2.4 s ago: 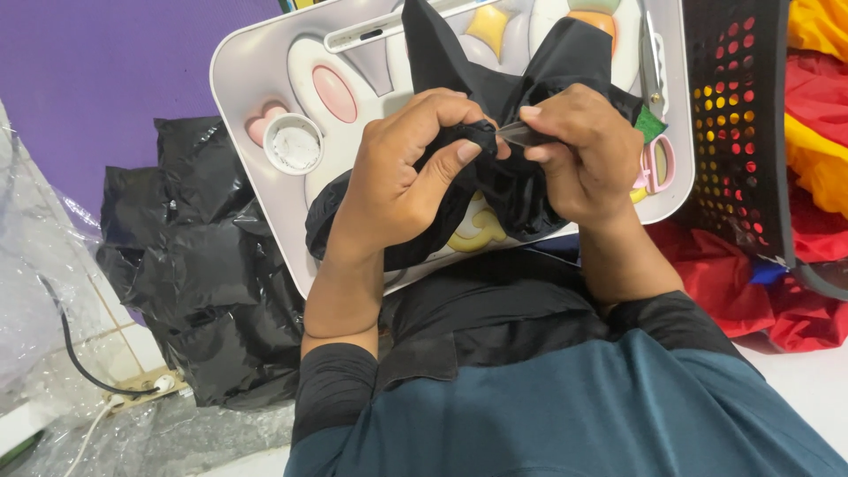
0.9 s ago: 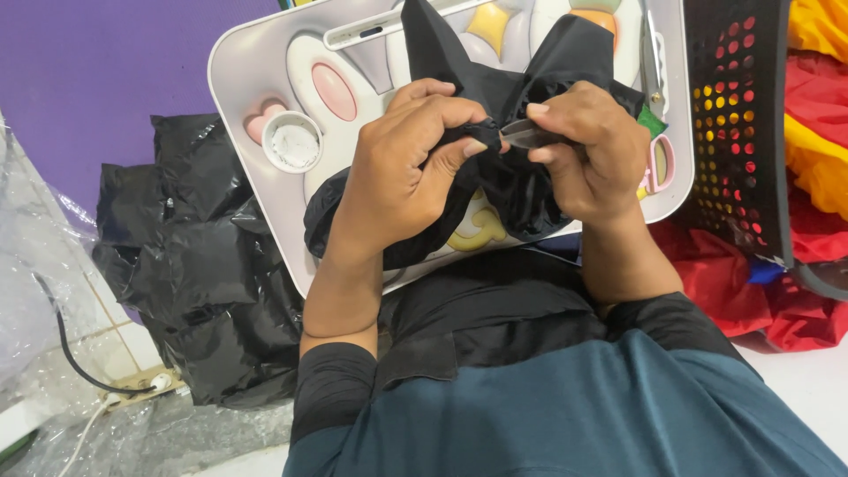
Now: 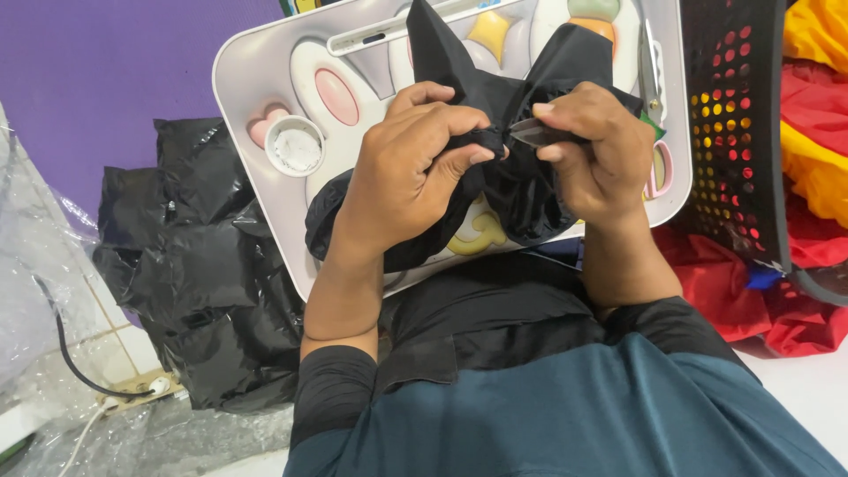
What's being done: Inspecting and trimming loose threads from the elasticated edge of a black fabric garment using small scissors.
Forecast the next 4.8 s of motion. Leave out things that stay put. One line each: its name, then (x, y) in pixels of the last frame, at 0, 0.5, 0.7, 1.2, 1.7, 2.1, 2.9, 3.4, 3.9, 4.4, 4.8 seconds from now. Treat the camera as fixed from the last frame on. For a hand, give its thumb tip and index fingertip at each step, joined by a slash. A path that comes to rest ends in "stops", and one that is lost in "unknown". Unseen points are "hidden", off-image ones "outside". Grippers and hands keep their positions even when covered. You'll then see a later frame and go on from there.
black elasticated fabric garment: (493, 167) (495, 170) (494, 170) (495, 169) (494, 170) (502, 169) (501, 158) (506, 160) (511, 166) (503, 155) (500, 158)
small black thread snips: (538, 133) (524, 139) (534, 133) (527, 132) (521, 140) (577, 138) (620, 132) (571, 125) (548, 114) (572, 87) (532, 130)
left hand: (489, 148)/(485, 133) (497, 153)/(482, 139) (501, 148)/(484, 139) (500, 146)/(480, 137) (499, 146)/(483, 136) (504, 147)/(476, 129) (478, 141)/(494, 135) (494, 159)/(502, 145) (504, 153)/(492, 157) (486, 123)/(482, 123) (483, 122)/(473, 119)
right hand: (547, 144)/(546, 118) (532, 147)/(530, 123) (545, 147)/(545, 114) (536, 142)/(538, 115) (532, 148)/(527, 119) (539, 163)/(575, 122) (552, 123)/(531, 123) (520, 117)/(520, 137) (506, 126)/(511, 128) (579, 105)/(538, 82) (532, 150)/(537, 103)

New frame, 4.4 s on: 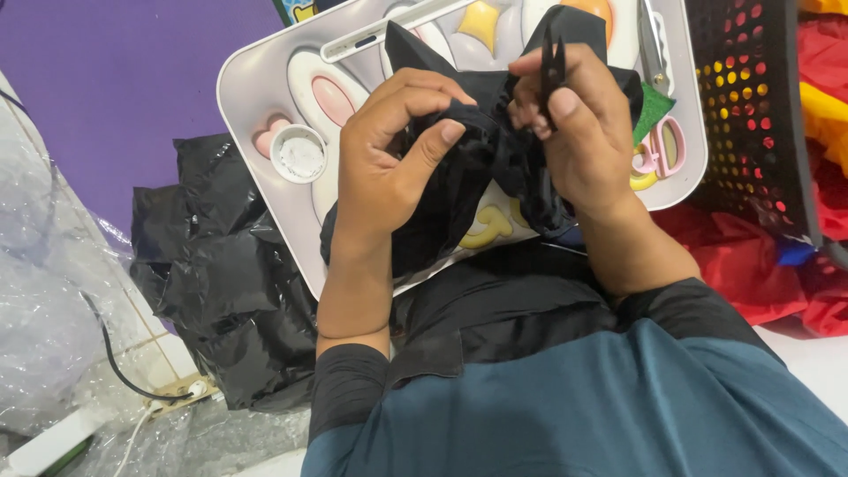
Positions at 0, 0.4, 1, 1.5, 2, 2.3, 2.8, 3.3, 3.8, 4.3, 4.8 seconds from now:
small black thread snips: (551, 73) (515, 120) (527, 122) (498, 123) (494, 125) (495, 125) (495, 118) (488, 118) (502, 117) (505, 112) (497, 124)
right hand: (558, 91)/(519, 71) (516, 141)/(518, 92) (528, 143)/(526, 95) (509, 140)/(516, 101) (513, 142)/(516, 105) (517, 139)/(515, 104) (515, 125)/(513, 94) (509, 128)/(508, 94) (511, 134)/(520, 93) (509, 124)/(518, 92) (512, 136)/(516, 100)

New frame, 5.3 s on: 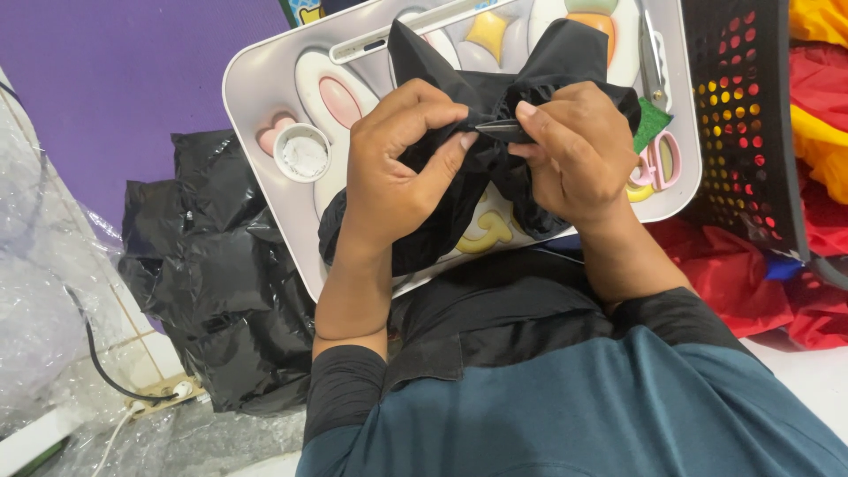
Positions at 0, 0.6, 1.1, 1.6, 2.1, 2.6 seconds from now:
black elasticated fabric garment: (486, 155) (487, 155) (486, 155) (489, 158) (504, 152) (504, 151)
small black thread snips: (506, 130) (506, 127) (504, 128) (579, 126) (587, 120) (570, 103)
left hand: (472, 129)/(469, 119) (473, 127)/(474, 122) (472, 126)/(473, 120) (476, 127)/(475, 128) (491, 135)/(484, 147) (494, 131)/(488, 137)
right hand: (524, 139)/(526, 114) (514, 142)/(524, 104) (514, 137)/(521, 109) (524, 126)/(551, 121) (534, 111)/(533, 119) (527, 105)/(524, 108)

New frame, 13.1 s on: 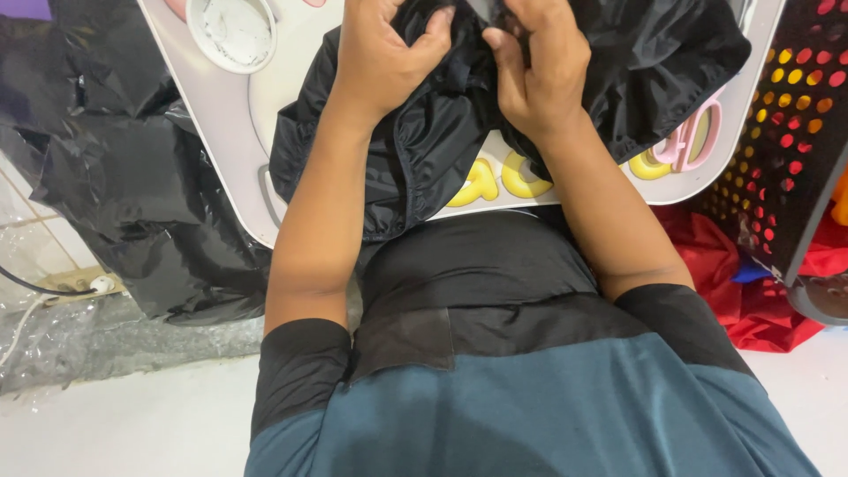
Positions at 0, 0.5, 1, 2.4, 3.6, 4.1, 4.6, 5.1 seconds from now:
black elasticated fabric garment: hidden hidden (482, 87) (468, 81) (501, 55) (479, 59) stops
small black thread snips: (490, 13) (532, 8) (534, 23) (553, 63) (551, 6) (515, 23) outside outside
right hand: (498, 28)/(507, 2) (531, 19)/outside (527, 40)/(541, 20) (502, 52)/outside outside (476, 7)/outside outside outside

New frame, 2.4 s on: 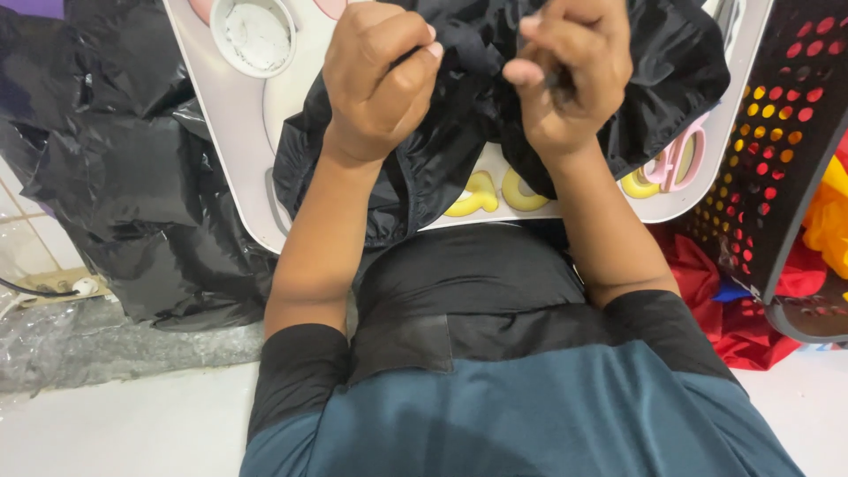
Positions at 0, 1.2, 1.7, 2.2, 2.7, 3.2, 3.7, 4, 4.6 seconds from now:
black elasticated fabric garment: (482, 95) (510, 75) (491, 77) (495, 68) (493, 72) (494, 74) (499, 78) (503, 75) (507, 66)
small black thread snips: (562, 82) (557, 34) (524, 47) outside outside outside (550, 19) (556, 28) (577, 51)
left hand: (423, 30)/(431, 53) outside outside outside outside outside outside outside outside
right hand: (517, 69)/(528, 24) (512, 3)/outside (490, 31)/outside (525, 9)/outside (486, 16)/outside (485, 13)/outside (497, 15)/outside (510, 1)/outside (542, 1)/(554, 6)

